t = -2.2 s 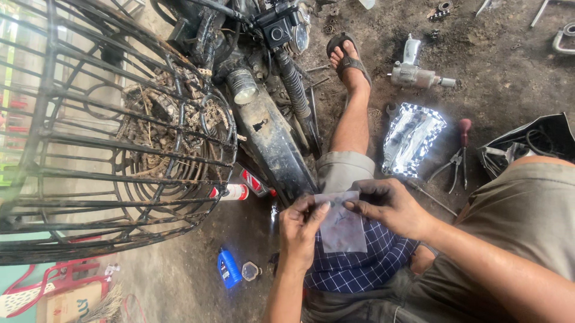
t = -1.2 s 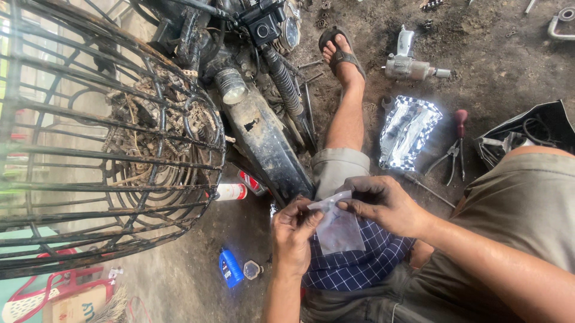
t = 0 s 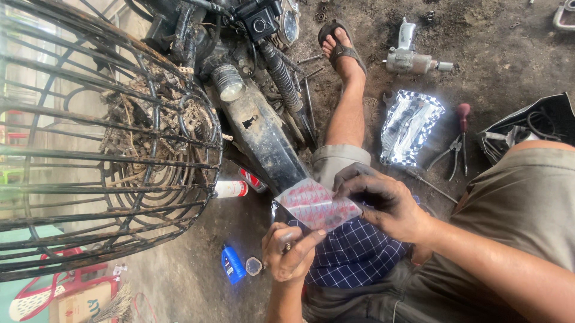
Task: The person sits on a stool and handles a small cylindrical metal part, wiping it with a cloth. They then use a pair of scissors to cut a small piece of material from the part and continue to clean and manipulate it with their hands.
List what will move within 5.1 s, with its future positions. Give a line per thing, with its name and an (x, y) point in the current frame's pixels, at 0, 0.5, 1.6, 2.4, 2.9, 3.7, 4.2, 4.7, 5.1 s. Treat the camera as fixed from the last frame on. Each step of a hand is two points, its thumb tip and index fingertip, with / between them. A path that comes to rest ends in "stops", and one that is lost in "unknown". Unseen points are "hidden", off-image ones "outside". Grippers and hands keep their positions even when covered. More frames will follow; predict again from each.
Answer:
small clear plastic bag with red print: (318, 205) (339, 196) (412, 122) (407, 122) stops
small cylindrical metal part: (287, 248) (287, 211) (338, 190) (333, 196) (329, 200) (323, 204) (338, 188) (297, 234) (265, 259)
gray-handled scissors: hidden hidden outside outside outside hidden hidden (413, 279) (286, 301)
left hand: (309, 229)/(323, 233) (287, 222)/(286, 181) (337, 187)/(340, 177) (326, 198)/(329, 190) (368, 39)/(360, 23) (342, 27)/(339, 32) (334, 185)/(340, 176) (294, 230)/(299, 219) (262, 252)/(266, 241)
right hand: (347, 209)/(339, 201) (347, 191)/(347, 188) (420, 126)/(423, 131) outside (494, 251)/(498, 251) unknown

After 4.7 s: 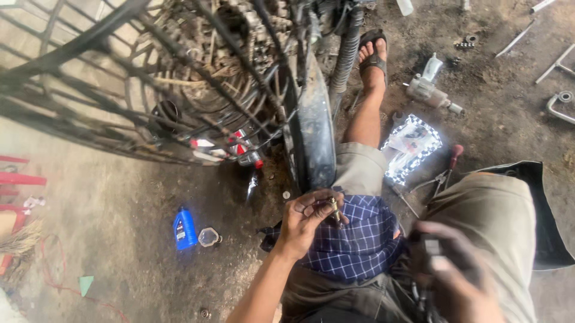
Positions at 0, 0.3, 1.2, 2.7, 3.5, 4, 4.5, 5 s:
small cylindrical metal part: (335, 211) (297, 227) (314, 222) (326, 220) (325, 213) (335, 215) (337, 215) (340, 216)
gray-handled scissors: (429, 283) (347, 272) (364, 274) (396, 275) (396, 271) (400, 259) stops
left hand: (333, 206)/(341, 197) (295, 220)/(303, 209) (312, 223)/(318, 213) (323, 218)/(328, 210) (322, 212)/(326, 207) (334, 219)/(337, 206) (338, 216)/(337, 208) (339, 218)/(340, 211)
right hand: (438, 262)/(428, 237) (334, 239)/(336, 250) (321, 240)/(325, 247) (335, 233)/(332, 235) (336, 224)/(336, 229) (344, 220)/(342, 224) (343, 224)/(340, 226) (347, 224)/(342, 226)

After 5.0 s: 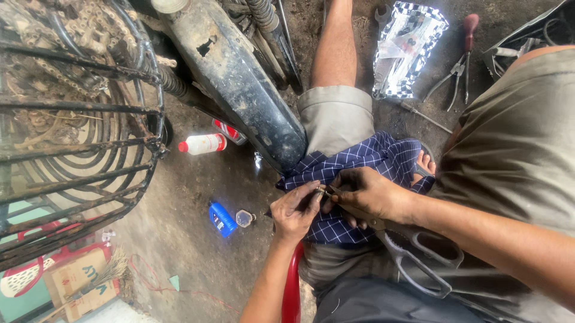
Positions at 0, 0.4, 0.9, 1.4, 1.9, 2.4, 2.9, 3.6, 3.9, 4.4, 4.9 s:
small cylindrical metal part: (322, 189) (326, 191) (322, 190) (315, 186) (309, 182) (298, 176) (301, 183) (313, 187) (316, 183) (310, 179) (308, 195)
gray-handled scissors: (388, 233) (401, 237) (392, 238) (386, 234) (382, 238) (380, 240) (378, 254) (379, 254) (381, 244) (370, 242) (365, 250)
left hand: (321, 192)/(319, 183) (325, 194)/(324, 188) (320, 191)/(318, 182) (316, 191)/(315, 178) (311, 188)/(310, 174) (297, 183)/(290, 167) (300, 188)/(291, 175) (309, 192)/(307, 183) (313, 184)/(311, 174) (310, 182)/(308, 170) (309, 201)/(304, 185)
right hand: (329, 198)/(327, 200) (329, 210)/(331, 208) (329, 197)/(333, 197) (322, 194)/(328, 196) (319, 190)/(322, 191) (331, 199)/(331, 192) (320, 201)/(313, 203) (322, 201)/(315, 200) (329, 196)/(328, 205) (325, 190)/(328, 195) (319, 213)/(322, 199)

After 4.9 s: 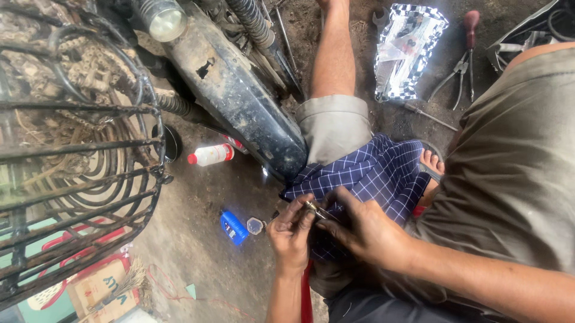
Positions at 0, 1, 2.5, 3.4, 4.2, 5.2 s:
small cylindrical metal part: (312, 206) (316, 221) (320, 222) (311, 213) (317, 189) (320, 178)
gray-handled scissors: (370, 262) (378, 273) (376, 274) (370, 257) (393, 230) (391, 230)
left hand: (312, 212)/(307, 197) (317, 225)/(308, 213) (314, 223)/(312, 219) (328, 222)/(312, 213) (330, 200)/(318, 192) (329, 187)/(325, 176)
right hand: (322, 225)/(325, 210) (325, 235)/(317, 217) (329, 235)/(321, 218) (327, 221)/(319, 217) (332, 201)/(327, 193) (320, 191)/(314, 174)

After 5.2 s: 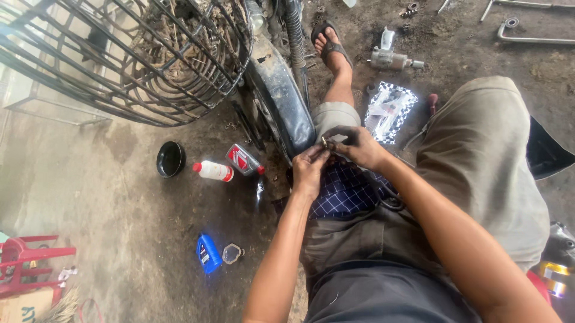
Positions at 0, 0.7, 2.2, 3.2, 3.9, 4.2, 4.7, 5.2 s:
gray-handled scissors: (374, 182) (378, 181) hidden (390, 197) (381, 190) (381, 185) (376, 178) (372, 174)
left hand: (331, 151)/(328, 144) (334, 150)/(330, 144) (325, 147)/(328, 153) (332, 152)/(338, 159) (331, 153)/(336, 160) (332, 153)/(337, 161) (333, 155)/(338, 163) (337, 155)/(340, 159)
right hand: (326, 142)/(322, 134) (335, 144)/(327, 132) (332, 149)/(329, 136) (340, 156)/(330, 144) (340, 150)/(331, 146) (336, 150)/(333, 150) (331, 149)/(330, 152) (338, 146)/(337, 150)

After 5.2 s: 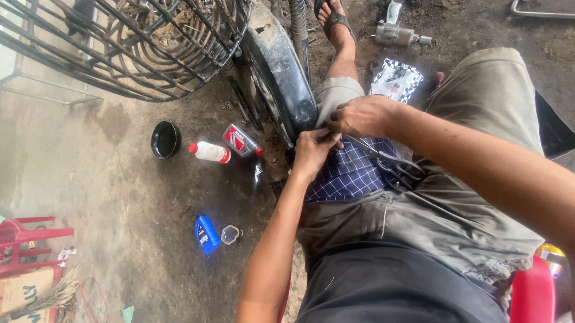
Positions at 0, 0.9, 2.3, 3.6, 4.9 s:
small cylindrical metal part: hidden hidden (325, 139) (329, 195) (337, 220)
gray-handled scissors: (377, 155) (377, 156) (384, 174) (367, 174) (364, 215)
left hand: (341, 135)/(344, 139) (345, 135)/(343, 131) (335, 150)/(330, 135) (336, 201)/(330, 193) (335, 227)/(331, 226)
right hand: (342, 126)/(341, 129) (343, 124)/(345, 130) (339, 143)/(334, 135) (337, 188)/(333, 188) (349, 227)/(339, 213)

